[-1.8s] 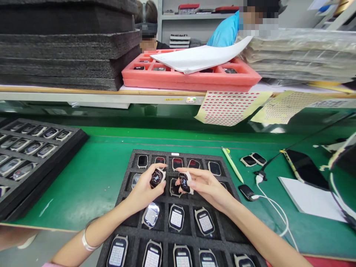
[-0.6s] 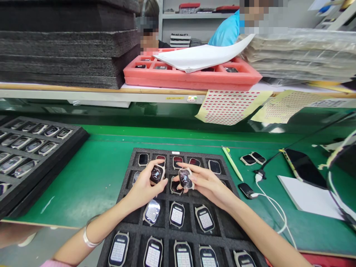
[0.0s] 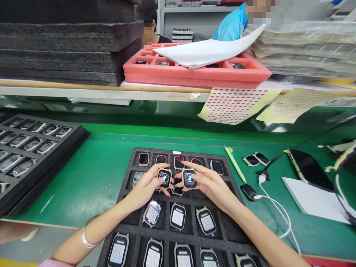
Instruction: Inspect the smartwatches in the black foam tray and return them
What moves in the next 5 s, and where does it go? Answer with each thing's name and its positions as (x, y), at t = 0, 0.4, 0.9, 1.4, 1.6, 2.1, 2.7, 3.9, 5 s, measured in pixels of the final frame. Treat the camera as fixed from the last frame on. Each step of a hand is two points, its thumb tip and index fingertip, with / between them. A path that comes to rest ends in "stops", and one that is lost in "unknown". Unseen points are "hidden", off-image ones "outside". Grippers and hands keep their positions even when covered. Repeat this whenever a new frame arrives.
silver smartwatch body: (189, 179) (189, 179) (186, 183) (185, 186) (187, 192) (189, 185) (188, 187) (186, 182) (184, 190)
left hand: (164, 178)/(170, 165) (167, 180)/(170, 166) (164, 183)/(168, 170) (167, 181)/(168, 167) (166, 188)/(170, 175) (166, 190)/(172, 176) (163, 186)/(168, 172) (165, 180)/(170, 169) (166, 189)/(170, 174)
right hand: (192, 173)/(182, 160) (191, 177)/(183, 159) (189, 185)/(182, 172) (188, 187)/(179, 172) (190, 193)/(181, 178) (191, 186)/(182, 171) (190, 187)/(181, 173) (190, 177)/(179, 167) (187, 194)/(177, 178)

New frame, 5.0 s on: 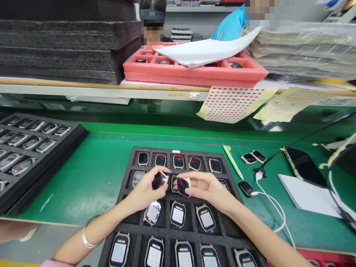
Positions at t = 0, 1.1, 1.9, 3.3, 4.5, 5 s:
silver smartwatch body: (184, 186) (184, 187) (185, 186) (186, 182) (185, 183) (198, 202)
right hand: (187, 190)/(177, 175) (187, 191)/(177, 176) (187, 187)/(178, 173) (188, 179)/(179, 165) (193, 184)/(180, 169) (205, 208)/(190, 185)

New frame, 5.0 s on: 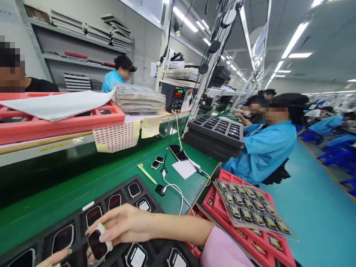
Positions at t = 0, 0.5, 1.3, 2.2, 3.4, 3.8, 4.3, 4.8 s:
silver smartwatch body: (53, 263) (63, 260) (53, 264) (53, 264) (59, 255) (61, 254) (54, 258) (52, 261)
silver smartwatch body: (98, 244) (100, 228) (88, 230) (88, 234) (91, 228) (93, 227) (88, 232) (89, 234)
right hand: (103, 244)/(89, 231) (106, 227)/(89, 220) (92, 226)/(81, 220) (89, 231)/(79, 224) (92, 222)/(82, 215) (93, 223)/(83, 213) (91, 226)/(82, 215) (90, 237)/(81, 225)

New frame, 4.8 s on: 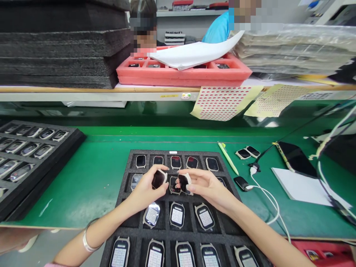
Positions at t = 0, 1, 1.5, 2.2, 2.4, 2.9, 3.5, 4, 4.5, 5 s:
silver smartwatch body: (159, 179) (162, 178) (164, 180) (163, 180) (162, 180) (167, 179) (168, 180) (162, 183) stops
silver smartwatch body: (185, 183) (189, 183) (191, 185) (192, 183) (191, 184) (187, 178) (187, 179) (186, 182) stops
left hand: (166, 183)/(168, 170) (167, 183)/(172, 170) (169, 185)/(174, 173) (168, 185)/(173, 173) (167, 185)/(172, 172) (168, 178)/(173, 167) (169, 180)/(174, 169) (167, 187)/(172, 176) (169, 188)/(174, 173) (168, 186)/(173, 173)
right hand: (187, 186)/(179, 172) (188, 186)/(181, 173) (191, 188)/(183, 174) (192, 186)/(183, 171) (191, 186)/(183, 172) (192, 175)/(181, 162) (189, 175)/(181, 162) (188, 183)/(182, 171) (189, 186)/(181, 171) (189, 189)/(181, 174)

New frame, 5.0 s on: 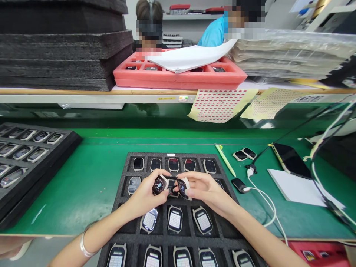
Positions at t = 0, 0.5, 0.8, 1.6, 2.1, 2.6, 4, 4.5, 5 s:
silver smartwatch body: (184, 188) (184, 188) (185, 188) (185, 188) (184, 182) (186, 181) (186, 186) stops
left hand: (165, 190)/(170, 176) (164, 188)/(168, 176) (163, 188)/(168, 176) (163, 187)/(167, 174) (166, 183)/(169, 169) (164, 181)/(170, 171) (163, 189)/(169, 176) stops
right hand: (186, 192)/(178, 177) (186, 192)/(179, 177) (186, 191)/(179, 177) (186, 191)/(179, 177) (186, 179)/(177, 168) (187, 176)/(179, 165) (187, 190)/(180, 176) (186, 194)/(179, 178) (185, 194)/(180, 179)

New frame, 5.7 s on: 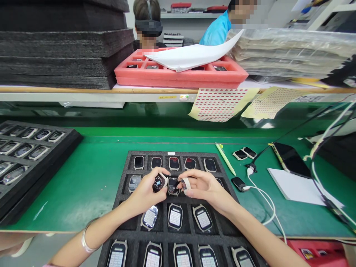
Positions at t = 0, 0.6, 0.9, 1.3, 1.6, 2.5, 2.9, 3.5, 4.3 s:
left hand: (165, 187)/(170, 174) (164, 185)/(168, 173) (163, 185)/(168, 173) (164, 181)/(169, 166) (163, 180)/(170, 167) (165, 188)/(170, 175) (166, 188)/(170, 173) (166, 189)/(171, 173) (165, 189)/(170, 177)
right hand: (186, 192)/(181, 178) (186, 192)/(182, 177) (186, 190)/(182, 176) (188, 177)/(180, 166) (188, 177)/(179, 164) (186, 190)/(179, 176) (186, 188)/(178, 174) (186, 192)/(178, 177) (184, 193)/(179, 177)

